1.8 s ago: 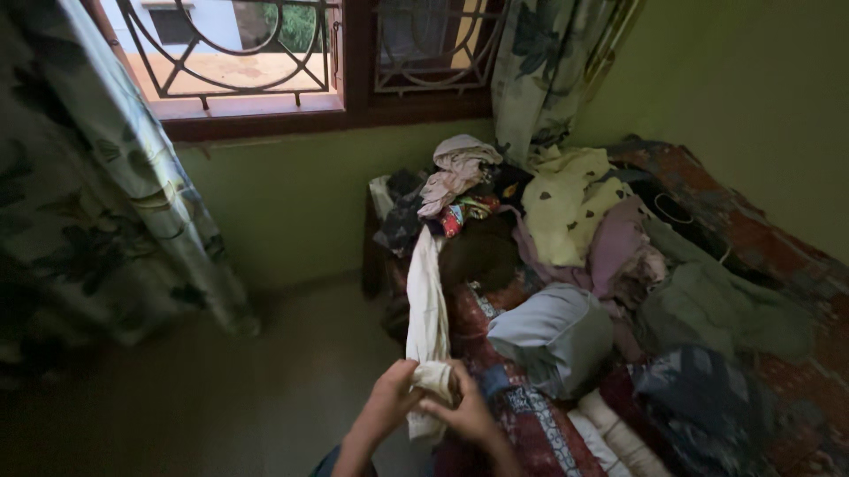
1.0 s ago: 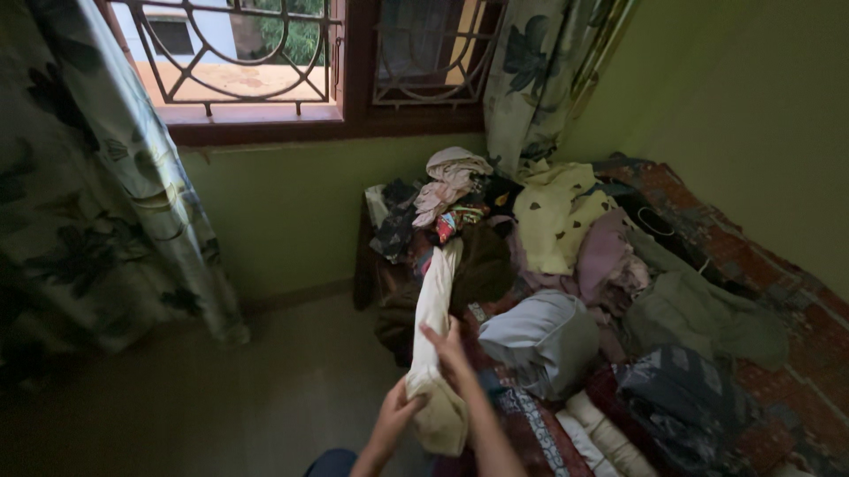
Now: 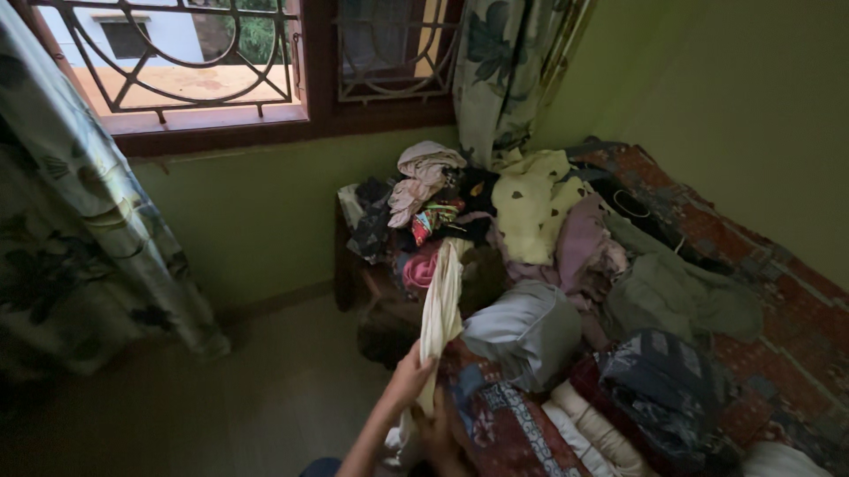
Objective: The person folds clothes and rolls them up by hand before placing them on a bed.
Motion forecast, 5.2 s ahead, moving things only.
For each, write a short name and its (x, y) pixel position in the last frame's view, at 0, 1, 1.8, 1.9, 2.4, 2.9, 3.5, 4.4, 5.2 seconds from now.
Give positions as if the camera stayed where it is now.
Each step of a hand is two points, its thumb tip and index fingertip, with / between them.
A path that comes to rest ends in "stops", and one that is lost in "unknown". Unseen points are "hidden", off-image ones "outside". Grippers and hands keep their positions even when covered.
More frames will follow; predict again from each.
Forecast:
cream leggings: (435, 331) (417, 339) (370, 391) (370, 397) (393, 395) (410, 394) (387, 379) (414, 414) (400, 402)
left hand: (434, 356)/(429, 336) (385, 366)/(410, 363) (358, 389)/(370, 384) (346, 399)/(351, 387) (351, 402)/(370, 415) (359, 374)/(382, 390) (382, 408)/(389, 398) (399, 407)/(369, 332) (374, 370)/(370, 366)
right hand: (416, 399)/(436, 372) (419, 388)/(412, 368) (396, 425)/(392, 399) (402, 412)/(398, 388) (433, 375)/(418, 359) (429, 386)/(421, 364) (429, 400)/(418, 395) (439, 389)/(438, 368) (433, 361)/(443, 354)

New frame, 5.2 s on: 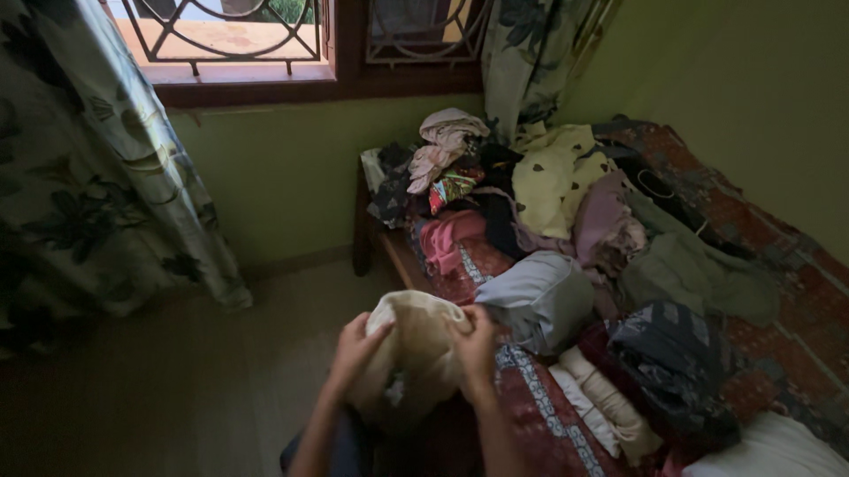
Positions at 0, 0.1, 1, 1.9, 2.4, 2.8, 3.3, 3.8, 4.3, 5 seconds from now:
cream leggings: (411, 355) (409, 355) (411, 343) (426, 338) (420, 327) (421, 328) (435, 337) (410, 384) (428, 356) (386, 370)
left hand: (389, 324)/(385, 321) (407, 318)/(404, 318) (425, 342)/(423, 317) (411, 287)/(398, 281) (424, 303)/(424, 268) (420, 312)/(409, 271) (410, 371)/(415, 364) (400, 357)/(409, 350) (407, 359)/(393, 328) (368, 358)/(407, 348)
right hand: (446, 320)/(455, 314) (423, 318)/(431, 309) (423, 332)/(434, 295) (453, 297)/(472, 299) (435, 306)/(444, 279) (435, 299)/(439, 277) (450, 299)/(471, 268) (419, 373)/(410, 366) (443, 324)/(430, 327) (406, 339)/(381, 345)

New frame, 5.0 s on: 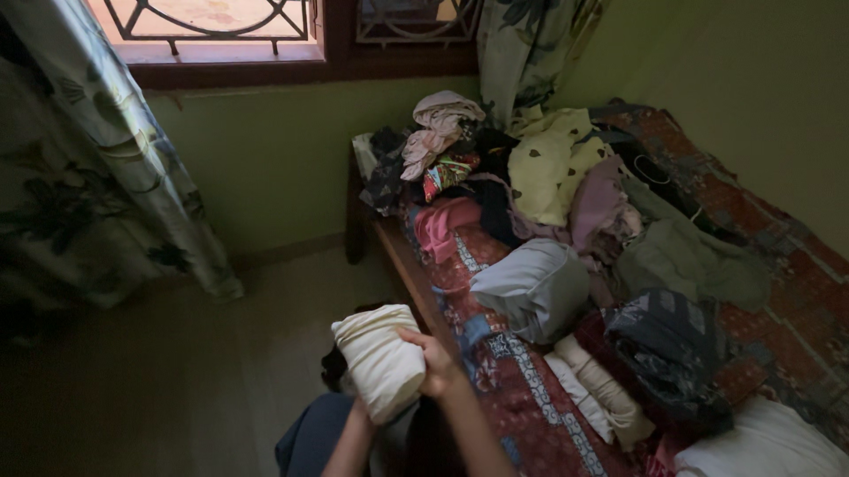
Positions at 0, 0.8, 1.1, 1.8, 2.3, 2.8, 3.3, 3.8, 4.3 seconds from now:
cream leggings: (381, 359) (386, 369) (373, 381) (382, 363) (400, 354) (379, 353) (375, 357) (386, 346) (388, 350)
left hand: (362, 346)/(401, 337) (380, 349)/(423, 340) (378, 359)/(418, 352) (360, 350)/(395, 339) (387, 332)/(382, 330) (354, 333)/(396, 327) (345, 340)/(385, 327) (396, 337)/(372, 325) (359, 323)/(387, 323)
right hand: (401, 329)/(375, 335) (387, 349)/(369, 353) (367, 356)/(349, 367) (406, 346)/(406, 335) (404, 353)/(394, 352) (400, 349)/(372, 345) (409, 351)/(416, 329) (406, 347)/(399, 343) (415, 346)/(407, 330)

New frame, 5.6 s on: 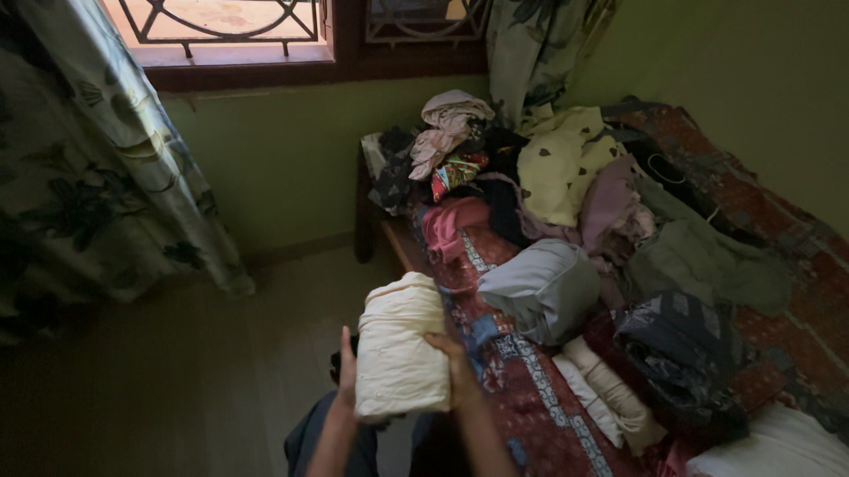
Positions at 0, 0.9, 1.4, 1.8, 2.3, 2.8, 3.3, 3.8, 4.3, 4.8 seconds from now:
cream leggings: (402, 347) (488, 329) (566, 273) (569, 284) (573, 284) (591, 284) stops
left hand: (347, 328)/(400, 330) (465, 302)/(477, 318) (576, 254)/(576, 232) (580, 272)/(589, 256) (580, 274)/(588, 258) (569, 273)/(576, 256) (468, 305)/(471, 274) (415, 347)/(406, 313) (385, 334)/(374, 297) (394, 306)/(388, 273)
right hand: (427, 336)/(409, 325) (517, 322)/(500, 318) (586, 269)/(576, 270) (579, 277)/(590, 265) (577, 281)/(593, 267) (576, 273)/(609, 264) (493, 298)/(518, 274) (427, 346)/(439, 315) (416, 328)/(425, 300) (406, 302)/(413, 272)

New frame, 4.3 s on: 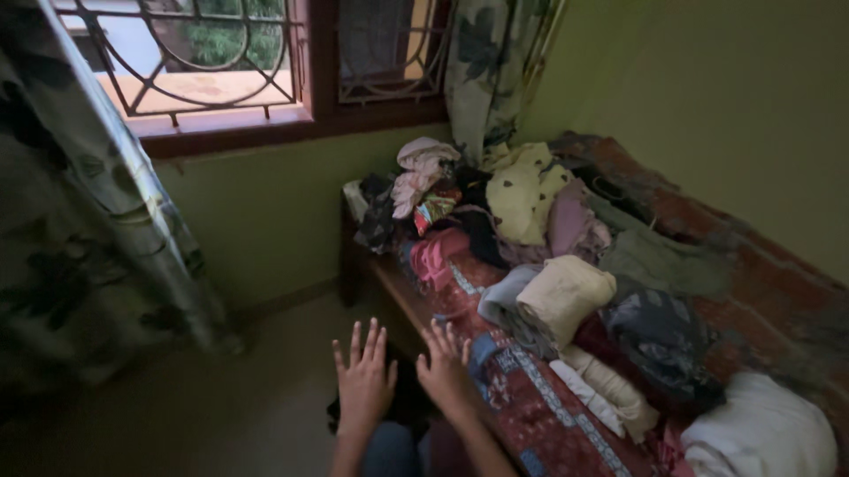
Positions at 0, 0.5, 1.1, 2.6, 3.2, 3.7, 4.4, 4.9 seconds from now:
pale pink floral garment: (422, 170) (422, 170) (422, 170) (429, 169) (402, 245) (413, 308) (406, 310) (403, 315)
left hand: (395, 364)/(381, 330) (399, 338)/(389, 307) (434, 311)/(428, 280) (409, 238)/(400, 212) (378, 250)/(386, 256) (401, 348)/(392, 318) (402, 347)/(366, 318) (405, 320)/(374, 309)
right hand: (422, 357)/(427, 329) (407, 335)/(411, 305) (441, 311)/(444, 286) (426, 190)/(428, 177) (418, 283)/(414, 277) (453, 276)/(429, 282) (437, 276)/(429, 264) (422, 291)/(411, 282)

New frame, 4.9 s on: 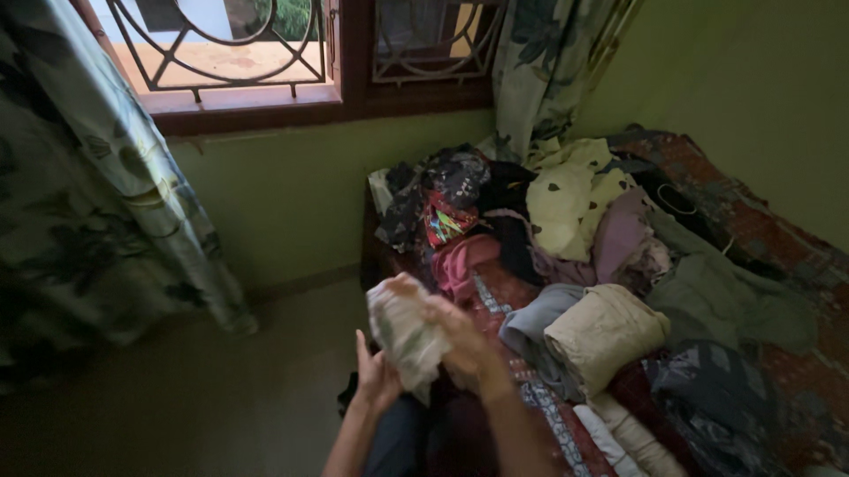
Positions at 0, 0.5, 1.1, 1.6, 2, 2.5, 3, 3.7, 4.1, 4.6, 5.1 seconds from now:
pale pink floral garment: (409, 334) (375, 375) (380, 367) (400, 352) (391, 379) (409, 374) (428, 363) (556, 337) (664, 292) (646, 298) (657, 301)
left hand: (411, 337)/(382, 318) (365, 363)/(377, 353) (388, 343)/(407, 342) (365, 335)/(394, 330) (365, 345)/(407, 339) (380, 338)/(389, 332) (407, 342)/(421, 344) (533, 316)/(504, 294) (634, 306)/(652, 288) (629, 329)/(637, 304) (631, 327)/(640, 296)
right hand: (429, 314)/(420, 301) (378, 374)/(375, 344) (405, 360)/(393, 342) (405, 352)/(411, 321) (399, 354)/(405, 335) (405, 364)/(415, 349) (455, 352)/(435, 349) (573, 339)/(558, 332) (666, 299)/(680, 305) (633, 334)/(650, 317) (653, 332)/(690, 322)

